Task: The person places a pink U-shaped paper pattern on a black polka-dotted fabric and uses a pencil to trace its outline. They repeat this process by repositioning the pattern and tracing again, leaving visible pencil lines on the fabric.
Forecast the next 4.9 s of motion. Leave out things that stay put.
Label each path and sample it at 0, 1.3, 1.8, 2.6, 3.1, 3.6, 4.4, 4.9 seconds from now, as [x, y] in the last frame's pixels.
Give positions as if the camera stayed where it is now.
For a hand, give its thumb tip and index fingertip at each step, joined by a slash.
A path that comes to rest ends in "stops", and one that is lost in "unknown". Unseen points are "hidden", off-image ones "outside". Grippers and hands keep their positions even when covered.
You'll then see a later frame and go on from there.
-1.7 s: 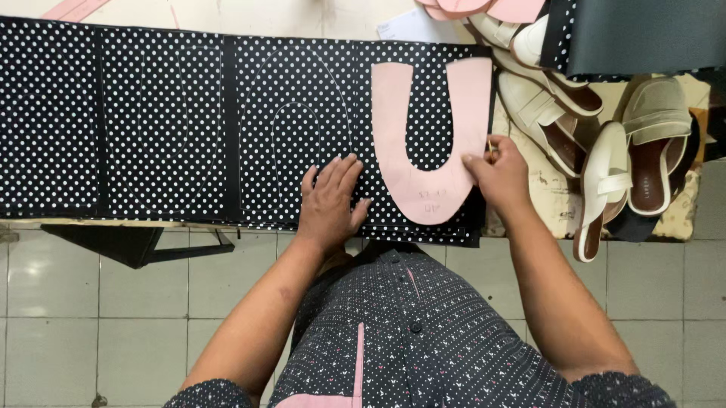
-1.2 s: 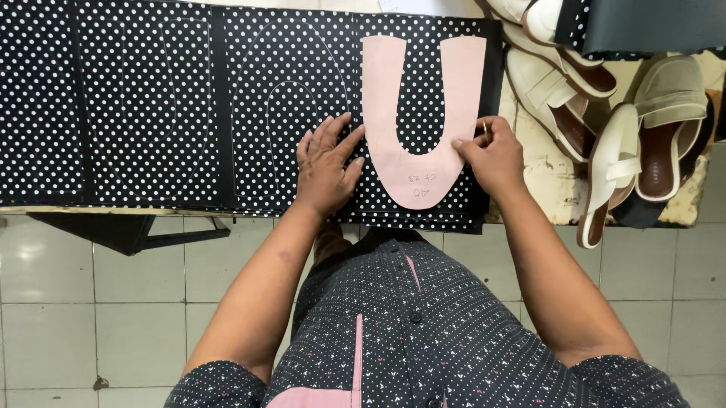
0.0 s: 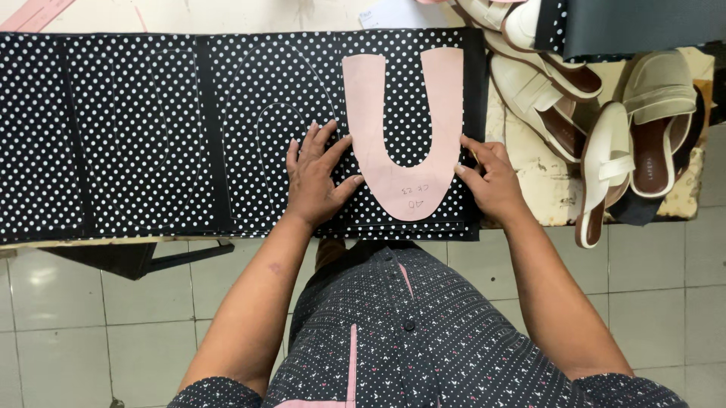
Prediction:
left hand: [360, 181]/[349, 140] [368, 178]/[352, 138] [368, 177]/[350, 136] [370, 174]/[353, 135] [369, 173]/[352, 134] [369, 170]/[354, 133] [364, 167]/[351, 131] [359, 165]/[348, 127]

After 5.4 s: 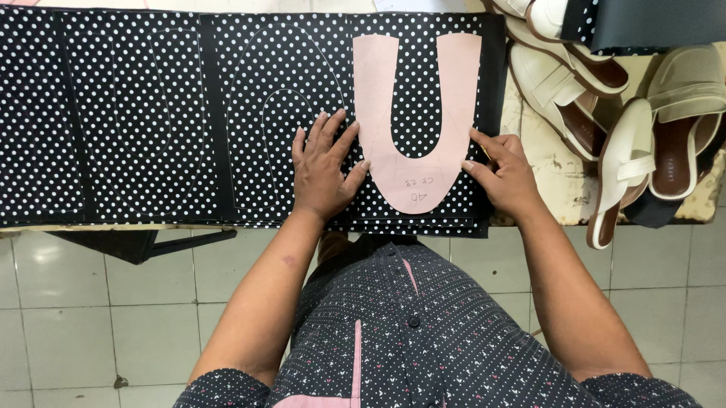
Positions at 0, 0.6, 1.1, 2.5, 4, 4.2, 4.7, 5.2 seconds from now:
pink U-shaped paper pattern: [415, 175] [415, 178] [415, 177] [416, 170] [415, 159] stops
left hand: [367, 165]/[356, 125] [367, 168]/[355, 131] [368, 166]/[356, 130] [369, 162]/[359, 123] [369, 149]/[356, 111] stops
right hand: [466, 166]/[471, 132] [468, 168]/[472, 135] [467, 168]/[472, 134] [468, 164]/[474, 129] [465, 151]/[474, 118] stops

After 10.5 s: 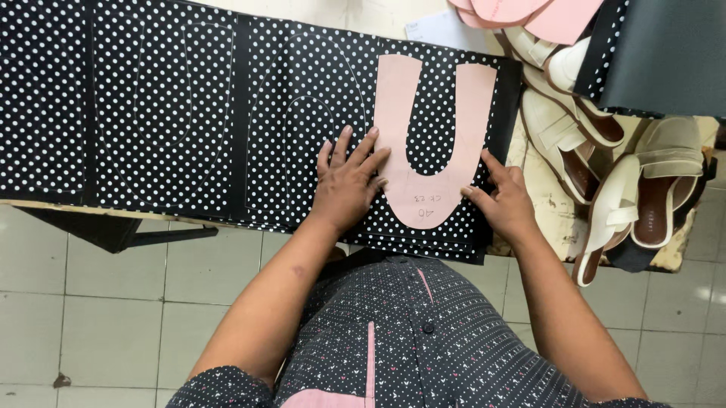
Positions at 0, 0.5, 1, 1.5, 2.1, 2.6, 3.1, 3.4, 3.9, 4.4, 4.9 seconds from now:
pink U-shaped paper pattern: [425, 190] [425, 190] [435, 202] [429, 184] [421, 180] [422, 185] [417, 189] [424, 191] [435, 191] [442, 193] [444, 192]
thin gold pencil: hidden [480, 154] [383, 152] [378, 76] [392, 35] [436, 49] [416, 153] [450, 167] [466, 128] [463, 67] [498, 57]
left hand: [385, 180]/[387, 152] [389, 189]/[386, 161] [402, 204]/[399, 196] [398, 165]/[396, 153] [381, 173]/[393, 86] [384, 183]/[394, 92] [394, 184]/[397, 96] [398, 152]/[399, 118] [417, 158]/[433, 144] [420, 151]/[461, 121] [417, 151]/[467, 123]
right hand: [464, 193]/[486, 152] [460, 160]/[470, 142] [372, 160]/[374, 158] [367, 82]/[370, 83] [381, 42]/[385, 41] [424, 51]/[429, 52] [417, 153]/[415, 153] [441, 170]/[443, 171] [456, 131]/[461, 133] [459, 66]/[463, 64] [488, 55]/[489, 58]

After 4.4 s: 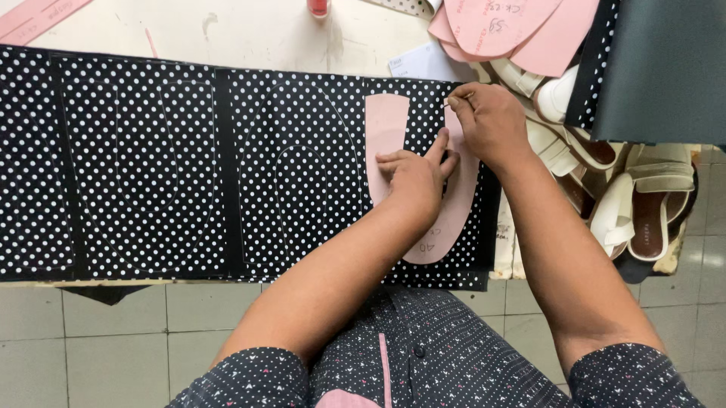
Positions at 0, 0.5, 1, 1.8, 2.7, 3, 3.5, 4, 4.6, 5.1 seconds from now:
pink U-shaped paper pattern: [442, 224] [445, 225] [445, 229] [438, 235] [444, 223] [393, 233] [409, 222] [434, 220] [456, 231] [404, 228]
thin gold pencil: [456, 101] [491, 87] [507, 104] [479, 215] [387, 228] [367, 180] [495, 228] [502, 242] [550, 184] [495, 121]
left hand: [417, 184]/[456, 148] [414, 185]/[462, 151] [411, 191]/[464, 148] [417, 193]/[456, 175] [374, 184]/[394, 150] [371, 168]/[392, 143] [370, 175]/[383, 152] [416, 180]/[407, 146] [458, 205]/[453, 155] [428, 189]/[452, 149]
right hand: [451, 101]/[455, 98] [481, 86]/[482, 87] [503, 99]/[497, 95] [482, 219]/[481, 214] [381, 234]/[382, 226] [376, 184]/[376, 182] [475, 224]/[496, 223] [482, 237]/[488, 242] [538, 182]/[534, 171] [493, 120]/[485, 116]

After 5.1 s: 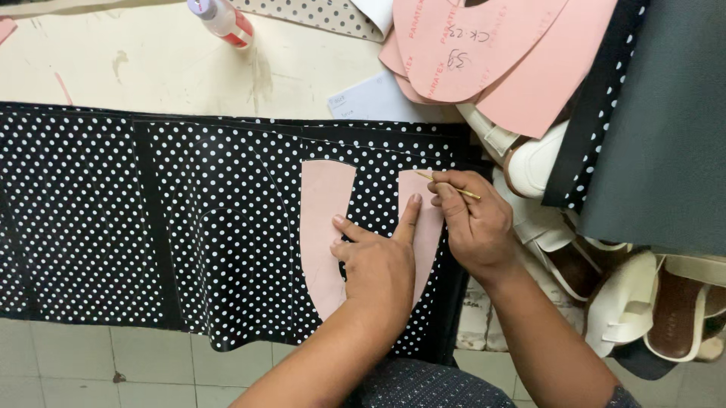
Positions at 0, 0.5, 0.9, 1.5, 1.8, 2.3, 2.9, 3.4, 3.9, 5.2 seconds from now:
pink U-shaped paper pattern: [338, 300] [337, 301] [335, 299] [357, 337] [300, 381] [206, 402] [227, 373] [245, 370] [250, 373] [100, 336]
thin gold pencil: [449, 186] [434, 186] [478, 202] [430, 321] [416, 355] outside [418, 371] [396, 377] [385, 381] [340, 341]
black polka-dotted fabric sheet: [171, 224] [171, 224] [171, 224] [171, 224] [171, 224] [161, 235] [156, 259] [154, 271] stops
left hand: [375, 252]/[413, 199] [384, 245]/[414, 195] [383, 251]/[414, 197] [311, 302]/[290, 266] [247, 358]/[256, 342] outside/[137, 407] [143, 404]/[148, 395] [162, 407]/[165, 396] outside/[172, 400] [18, 398]/[16, 387]
right hand: [444, 185]/[438, 177] [430, 185]/[426, 177] [473, 200]/[472, 191] [425, 323]/[418, 310] [419, 363]/[419, 337] [374, 398]/[373, 383] [413, 369]/[407, 358] [372, 368]/[374, 365] [367, 374]/[367, 370] [311, 330]/[314, 325]

